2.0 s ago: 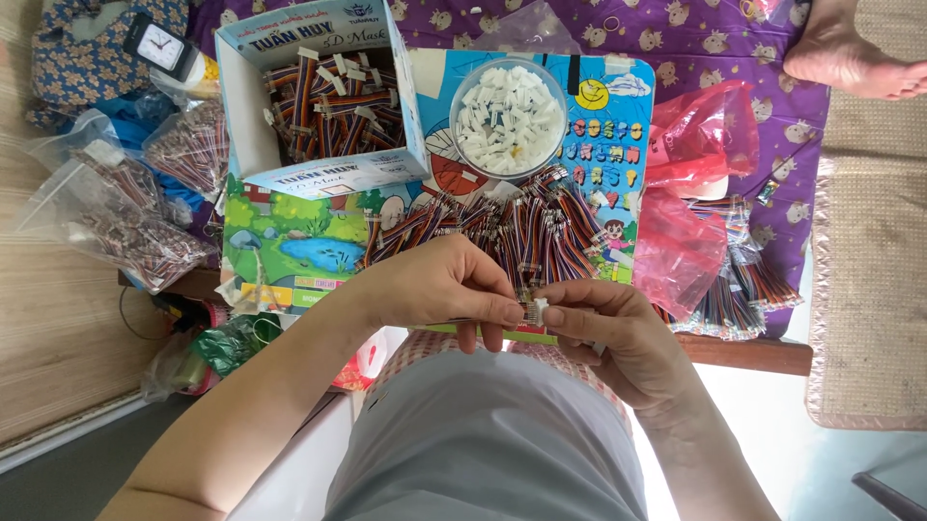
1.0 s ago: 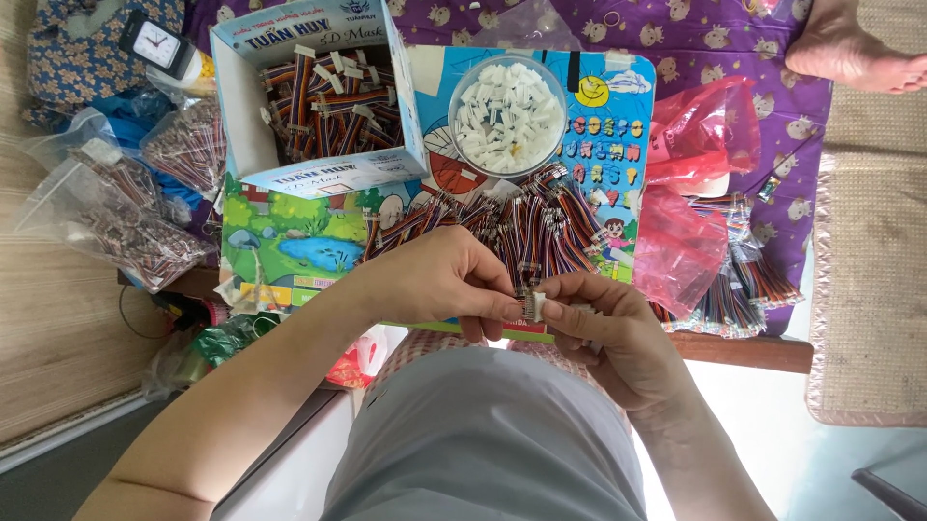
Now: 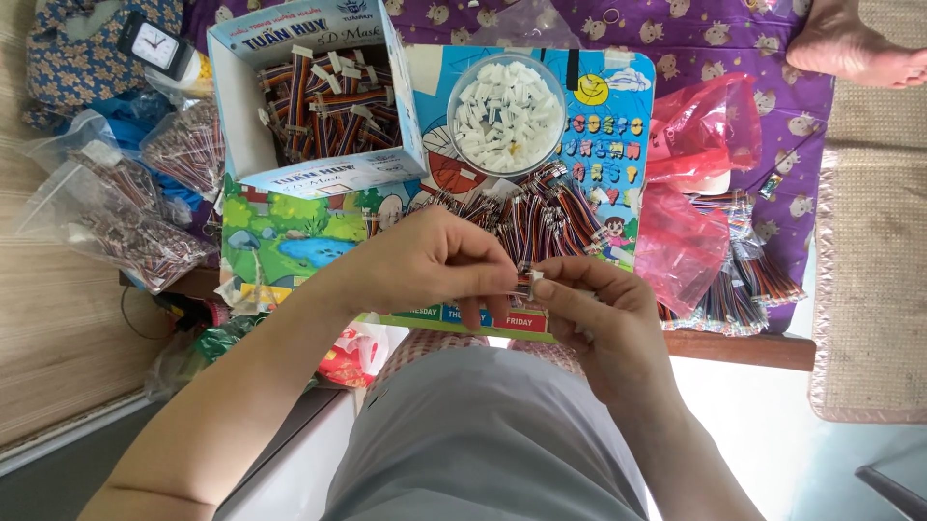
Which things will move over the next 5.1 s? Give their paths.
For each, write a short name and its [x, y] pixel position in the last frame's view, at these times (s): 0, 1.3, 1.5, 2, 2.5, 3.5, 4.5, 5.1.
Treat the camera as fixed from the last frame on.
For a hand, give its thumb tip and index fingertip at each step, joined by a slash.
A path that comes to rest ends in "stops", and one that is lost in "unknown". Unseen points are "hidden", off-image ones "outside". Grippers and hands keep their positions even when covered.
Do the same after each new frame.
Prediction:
multicolored ribbon cable: [504, 287] [494, 282] [478, 264] hidden hidden hidden hidden hidden
multicolored ribbon cable: hidden hidden hidden [578, 219] [543, 231] [530, 284] [507, 294] [490, 305]
white plastic connector: [535, 281] [523, 281] [503, 259] hidden hidden hidden hidden hidden
white plastic connector: hidden hidden hidden hidden hidden hidden [558, 274] [543, 294]
left hand: [512, 286]/[517, 303] [505, 280]/[490, 306] [474, 248]/[472, 271] [399, 150]/[394, 117] [568, 260]/[573, 275] [551, 268]/[566, 277] [540, 296]/[548, 302] [531, 310]/[534, 320]
right hand: [537, 293]/[538, 278] [520, 290]/[521, 277] [536, 264]/[536, 255] [586, 233]/[591, 238] [568, 261]/[564, 270] [577, 246]/[556, 250] [566, 263]/[550, 257] [556, 297]/[542, 276]

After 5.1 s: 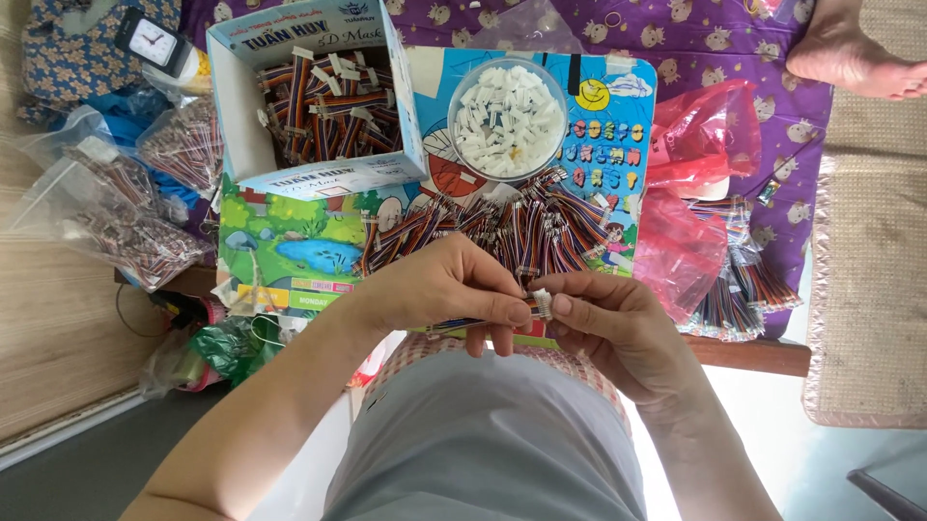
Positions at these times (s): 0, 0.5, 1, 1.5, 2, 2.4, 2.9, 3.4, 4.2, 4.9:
multicolored ribbon cable: [490, 316] [482, 316] [485, 322] [485, 320] [494, 300] [501, 284] [497, 299] [494, 294] [486, 303] [382, 216]
white plastic connector: [542, 302] [540, 304] [542, 312] [540, 316] [530, 298] [534, 281] [526, 299] [519, 292] hidden hidden
left hand: [530, 322]/[533, 331] [522, 318]/[528, 328] [523, 329]/[529, 330] [520, 330]/[528, 330] [518, 311]/[524, 323] [514, 297]/[511, 323] [508, 296]/[510, 320] [507, 290]/[495, 314] [495, 291]/[482, 322] [414, 184]/[416, 146]
right hand: [554, 306]/[541, 284] [558, 310]/[550, 287] [555, 315]/[545, 293] [553, 317]/[546, 298] [527, 309]/[532, 292] [528, 297]/[533, 282] [523, 301]/[528, 284] [518, 302]/[521, 288] [501, 299]/[501, 288] [605, 230]/[614, 236]

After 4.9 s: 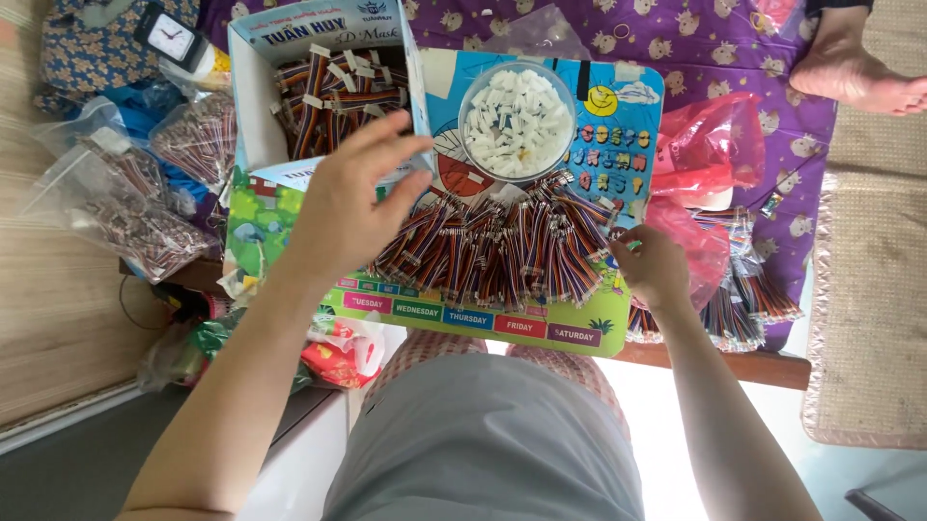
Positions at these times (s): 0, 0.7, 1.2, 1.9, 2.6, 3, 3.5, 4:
multicolored ribbon cable: [397, 206] [311, 128] stops
multicolored ribbon cable: [591, 223] [591, 224] [552, 219] [538, 279] [525, 318] [525, 297] [512, 271] [514, 313]
white plastic connector: hidden hidden hidden hidden hidden hidden [604, 270] [557, 302]
left hand: [428, 177]/[432, 141] [513, 249]/[524, 242] [564, 250]/[580, 245] [560, 241]/[578, 247] [561, 295]/[556, 311] [563, 273]/[572, 277] [539, 259]/[550, 269] [544, 311]/[552, 314]
right hand: [611, 235]/[619, 241] [594, 236]/[609, 230] [557, 260]/[551, 259] [578, 288]/[563, 278] [556, 260]/[539, 261] [574, 244]/[562, 245] [597, 268]/[579, 236] [577, 270]/[557, 268]

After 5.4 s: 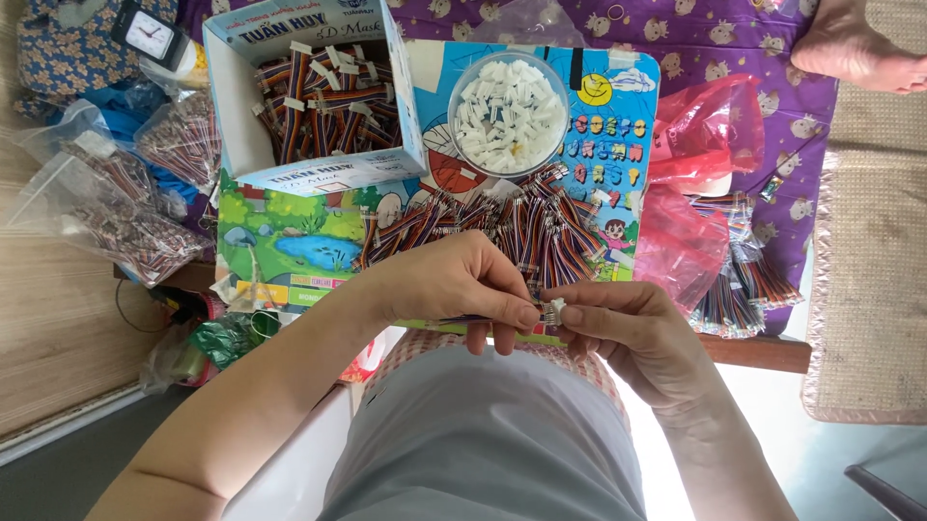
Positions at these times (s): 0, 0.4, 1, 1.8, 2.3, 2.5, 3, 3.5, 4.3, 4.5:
multicolored ribbon cable: [500, 316] [500, 309] [506, 305] [514, 298] [521, 293] [514, 287] [504, 289] [445, 231] [337, 127] [337, 127]
multicolored ribbon cable: hidden hidden hidden hidden hidden hidden hidden [582, 230] [552, 229] [543, 238]
white plastic connector: [555, 310] [555, 304] [554, 304] [555, 301] [554, 295] [542, 290] [534, 299] [448, 206] [350, 100] [350, 100]
left hand: [534, 324]/[535, 332] [535, 317]/[532, 328] [534, 313]/[535, 319] [532, 304]/[538, 317] [535, 301]/[528, 325] [528, 293]/[520, 323] [515, 291]/[501, 315] [339, 105]/[330, 80] [556, 260]/[567, 258] [561, 256]/[575, 254]
right hand: [570, 318]/[554, 294] [570, 319]/[558, 291] [568, 313]/[554, 292] [558, 309]/[561, 291] [548, 302]/[551, 287] [541, 302]/[544, 286] [528, 303]/[531, 288] [595, 245]/[606, 238] [554, 282]/[544, 302] [548, 291]/[551, 320]

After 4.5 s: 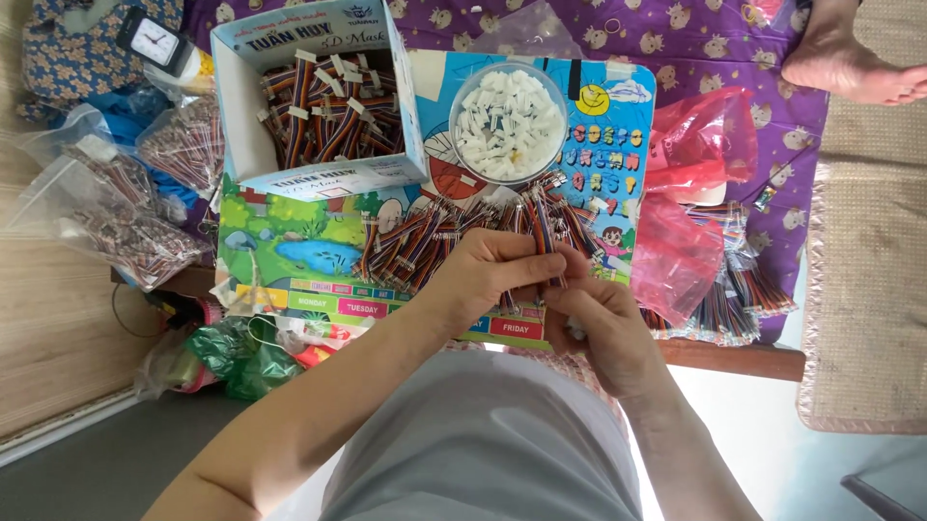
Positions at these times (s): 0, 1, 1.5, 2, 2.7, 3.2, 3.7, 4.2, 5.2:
multicolored ribbon cable: [543, 243] [512, 288] [510, 305] [513, 317] [506, 316] [513, 309] [514, 299] [510, 296] [504, 295]
white plastic connector: hidden [580, 280] [555, 295] [557, 312] [551, 313] [553, 309] [546, 296] [547, 290] [534, 301]
left hand: [561, 260]/[575, 259] [550, 277]/[557, 284] [549, 321]/[555, 326] [546, 331]/[550, 340] [536, 330]/[546, 332] [536, 325]/[547, 325] [533, 312]/[538, 325] [525, 281]/[535, 302] [519, 299]/[515, 318]
right hand: [548, 295]/[551, 324] [587, 281]/[564, 236] [565, 312]/[554, 278] [569, 324]/[557, 297] [567, 323]/[558, 299] [564, 318]/[558, 299] [544, 308]/[547, 290] [547, 302]/[548, 282] [531, 313]/[535, 294]

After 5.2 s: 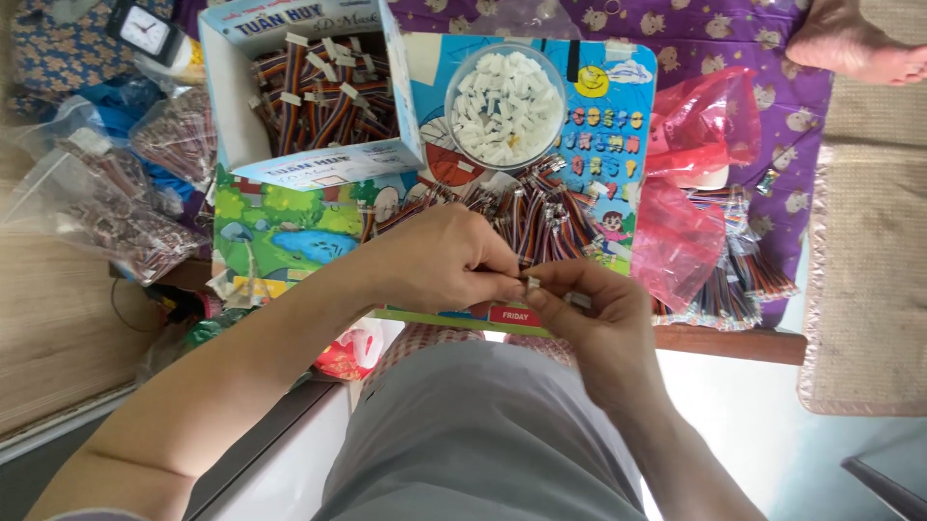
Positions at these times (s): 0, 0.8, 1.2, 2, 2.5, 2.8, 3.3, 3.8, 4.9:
multicolored ribbon cable: hidden [585, 225] [586, 218] [523, 243] [518, 305] [515, 290] [507, 268] [481, 303] [480, 292]
white plastic connector: hidden hidden hidden hidden hidden hidden [559, 253] [555, 286] [551, 283]
left hand: [516, 282]/[513, 302] [350, 114]/[335, 63] [517, 222]/[526, 221] [536, 215]/[557, 219] [562, 292]/[565, 304] [555, 265]/[558, 269] [543, 246]/[553, 255] [529, 303]/[532, 312] [526, 292]/[535, 301]
right hand: [529, 297]/[533, 277] [588, 242]/[608, 234] [609, 227]/[607, 241] [529, 300]/[527, 322] [562, 248]/[549, 262] [567, 236]/[555, 235] [569, 261]/[560, 235] [567, 288]/[551, 270] [568, 292]/[552, 263]

